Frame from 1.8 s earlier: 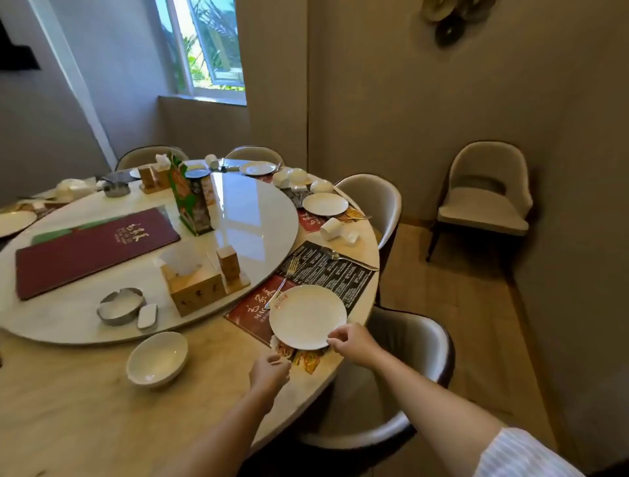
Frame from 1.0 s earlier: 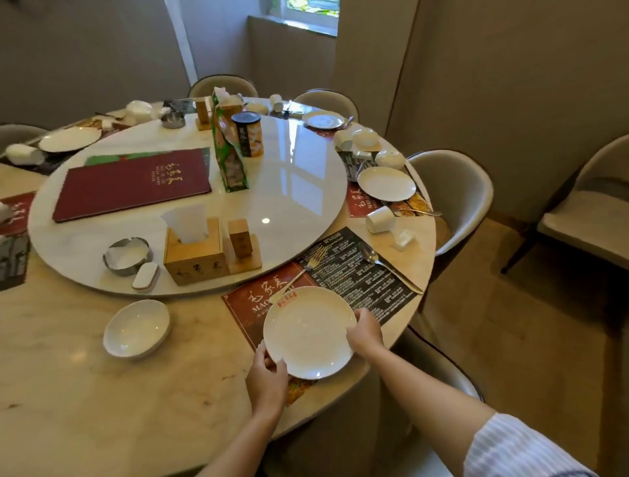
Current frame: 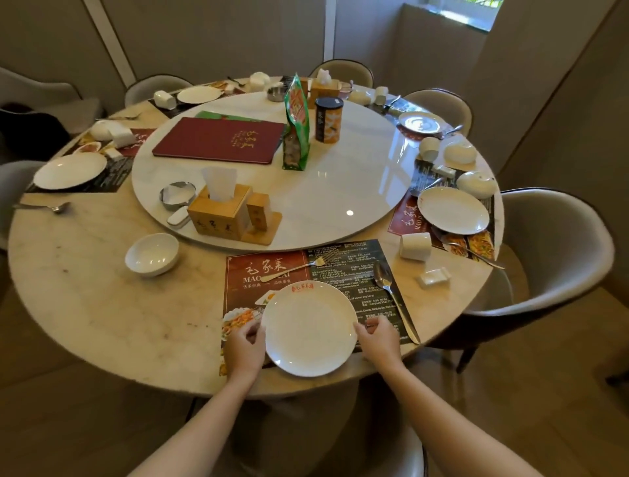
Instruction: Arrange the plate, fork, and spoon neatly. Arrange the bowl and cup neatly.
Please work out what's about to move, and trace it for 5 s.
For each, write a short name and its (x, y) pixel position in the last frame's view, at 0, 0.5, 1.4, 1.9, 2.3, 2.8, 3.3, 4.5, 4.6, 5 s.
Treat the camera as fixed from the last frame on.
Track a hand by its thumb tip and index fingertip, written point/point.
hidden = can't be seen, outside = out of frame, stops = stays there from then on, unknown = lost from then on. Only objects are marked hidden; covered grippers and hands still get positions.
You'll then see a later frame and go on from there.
metal fork: (300, 267) (297, 267) (294, 269) (268, 284) (291, 335) (299, 350) (303, 350) (300, 337) stops
metal spoon: (395, 300) (392, 296) (336, 335) (321, 347) (323, 346) (324, 345) (324, 344) (322, 333) stops
small white bowl: (152, 254) (152, 254) (152, 254) (152, 254) (152, 254) (152, 254) (152, 254) (152, 254) (152, 254) (178, 256)
left hand: (263, 325)/(260, 316) (273, 273)/(272, 265) (274, 282)/(274, 277) (261, 307)/(258, 304) (292, 372)/(290, 365) (309, 388)/(305, 384) (314, 391)/(309, 385) (135, 263)/(130, 266) (135, 265)/(131, 263) (161, 271)/(156, 262)
right hand: (357, 323)/(365, 323) (395, 312)/(399, 306) (334, 343)/(337, 342) (321, 354)/(323, 357) (324, 358)/(326, 364) (328, 355)/(327, 361) (328, 354)/(329, 357) (171, 260)/(174, 267) (167, 258)/(172, 265) (191, 270)/(194, 267)

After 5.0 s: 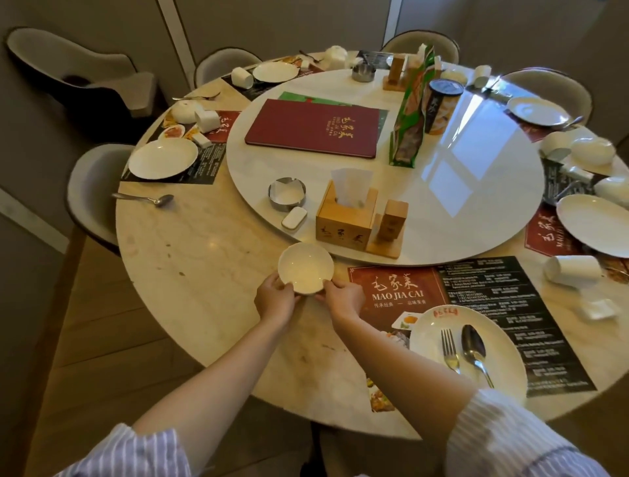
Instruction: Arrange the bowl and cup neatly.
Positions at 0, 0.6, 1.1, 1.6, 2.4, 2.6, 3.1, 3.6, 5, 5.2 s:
small white bowl: (306, 268) (361, 282) stops
small white cup: (572, 271) (572, 271) (572, 271) (572, 271) (566, 262) (539, 255) (526, 257) stops
white chopstick rest: (599, 309) (599, 309) (599, 309) (599, 309) (599, 309) (599, 309) (599, 309) hidden (473, 271) (472, 271)
left hand: (292, 284)/(280, 272) (347, 295)/(335, 282) (367, 326)/(354, 313) (392, 350)/(374, 333) (388, 349)/(377, 330) (387, 348)/(377, 330) (388, 348)/(377, 330) (394, 349)/(378, 330) (392, 348)/(376, 330) (388, 348)/(377, 329)
right hand: (326, 286)/(324, 281) (384, 296)/(382, 291) (413, 295)/(413, 289) (553, 299)/(543, 297) (579, 260)/(585, 268) (546, 254)/(551, 258) (525, 263)/(530, 264) (571, 292)/(580, 279) (461, 275)/(472, 262) (461, 277)/(472, 262)

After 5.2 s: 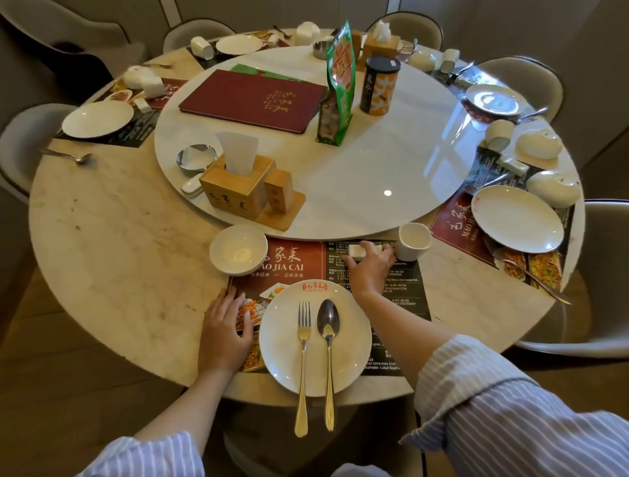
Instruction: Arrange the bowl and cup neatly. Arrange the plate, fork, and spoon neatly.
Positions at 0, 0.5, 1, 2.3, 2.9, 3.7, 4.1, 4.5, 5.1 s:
white plate with red logo: (517, 218) (517, 218) (517, 218) (517, 218) (520, 218) (518, 220) (533, 219) (544, 219) (549, 221)
metal fork: (537, 280) (537, 280) (537, 280) (537, 280) (537, 280) (537, 280) (537, 280) (537, 280) (535, 266)
left hand: (247, 315)/(243, 296) (247, 316)/(243, 296) (317, 321)/(309, 296) (603, 276)/(563, 260) (548, 251)/(516, 247) (551, 242)/(523, 241) (565, 243)/(537, 240) (574, 243)/(547, 238) (566, 254)/(545, 258)
right hand: (346, 256)/(362, 242) (352, 284)/(359, 263) (427, 330)/(428, 310) outside (578, 222)/(567, 217) (559, 218)/(535, 196) (568, 203)/(543, 182) (575, 208)/(549, 192) (555, 178)/(548, 180)

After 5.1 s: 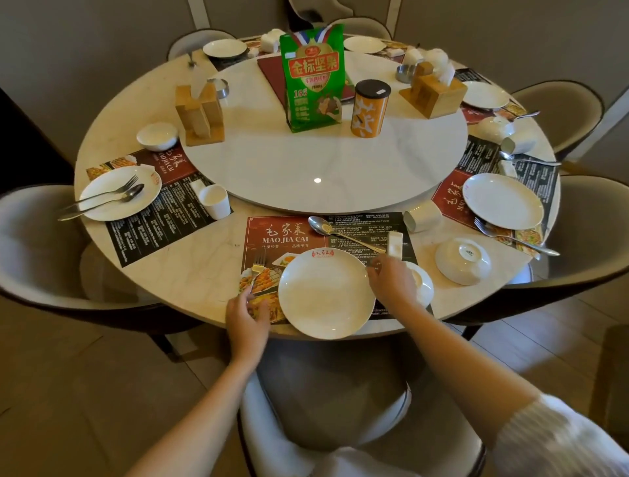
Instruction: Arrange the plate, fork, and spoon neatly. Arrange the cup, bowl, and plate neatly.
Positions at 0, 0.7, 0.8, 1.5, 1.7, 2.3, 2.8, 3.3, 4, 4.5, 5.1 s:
metal fork: (249, 290) (250, 296) (250, 298) (289, 302) (303, 311) (313, 319) stops
metal spoon: (346, 236) (342, 236) (343, 236) (342, 309) (340, 312) stops
white chopstick rest: (395, 245) (395, 245) (395, 245) (395, 245) (395, 245) (395, 245) (395, 245) (395, 245) (395, 248) (370, 229) (361, 224)
left hand: (266, 301)/(252, 287) (250, 317)/(243, 310) (252, 318)/(245, 313) (294, 325)/(289, 320) (308, 338)/(305, 335) (318, 347)/(314, 342) (319, 346)/(315, 342) (307, 331)/(297, 332) (265, 286)/(263, 271) stops
right hand: (372, 267)/(371, 266) (366, 250)/(364, 249) (365, 251)/(363, 245) (344, 326)/(341, 336) (341, 329)/(338, 337) (335, 331)/(345, 328) (337, 336)/(344, 338) (338, 333)/(350, 336) (402, 251)/(386, 244) (368, 234)/(366, 220) (361, 228)/(357, 216)

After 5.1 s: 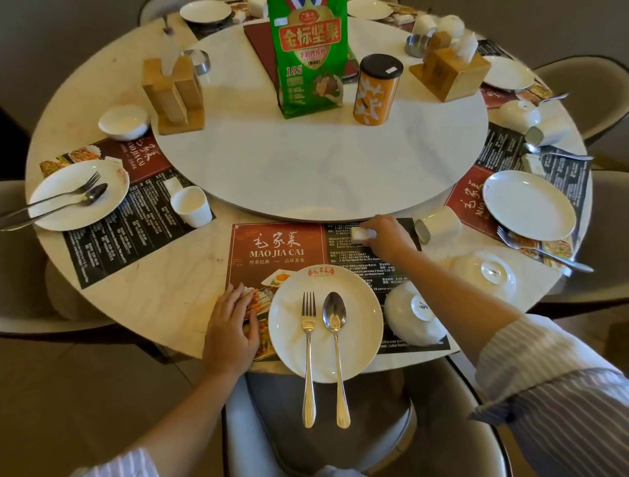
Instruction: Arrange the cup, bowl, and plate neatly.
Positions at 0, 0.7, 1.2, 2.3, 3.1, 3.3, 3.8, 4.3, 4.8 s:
small white cup: (437, 225) (429, 223) (415, 215) stops
small white bowl: (416, 313) (416, 313) (416, 313) (416, 312) (425, 306) (427, 299) (361, 273) (267, 253) (247, 235)
left hand: (254, 314)/(250, 293) (254, 314)/(250, 293) (254, 314)/(250, 293) (346, 297)/(341, 280) (417, 299)/(402, 301) (403, 268)/(398, 294) (331, 275)/(335, 274) (240, 262)/(240, 259) (221, 247)/(222, 243)
right hand: (366, 240)/(361, 224) (439, 214)/(446, 217) (402, 221)/(407, 223) (434, 310)/(448, 310) (454, 300)/(453, 299) (450, 301)/(451, 299) (398, 299)/(399, 279) (292, 264)/(292, 250) (268, 242)/(274, 232)

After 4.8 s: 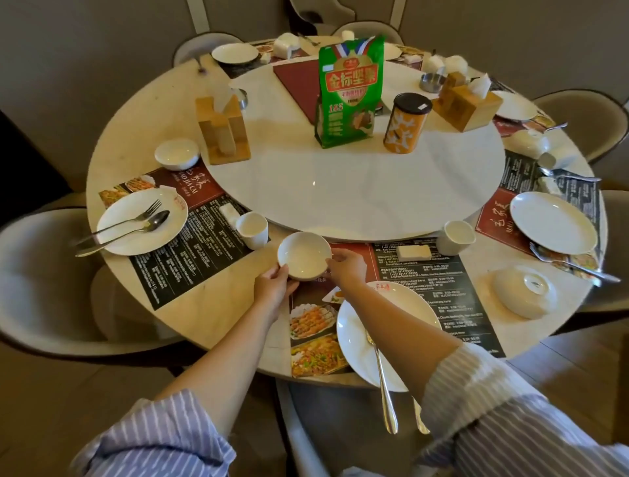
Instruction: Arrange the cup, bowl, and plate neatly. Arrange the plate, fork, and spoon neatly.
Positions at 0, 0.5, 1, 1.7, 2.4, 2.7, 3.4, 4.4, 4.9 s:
white plate with red logo: (552, 223) (552, 223) (552, 223) (552, 223) (552, 223) (552, 223) (525, 229) (537, 229) (537, 223)
left hand: (286, 267)/(283, 263) (289, 270)/(291, 277) (383, 295)/(364, 281) outside outside (602, 247)/(565, 241) (572, 248)/(568, 244) (589, 247)/(573, 238) (593, 238)/(573, 232)
right hand: (328, 261)/(331, 252) (334, 263)/(339, 253) (428, 289)/(428, 271) outside outside outside (585, 211)/(578, 203) (609, 217)/(577, 200) (604, 211)/(577, 193)

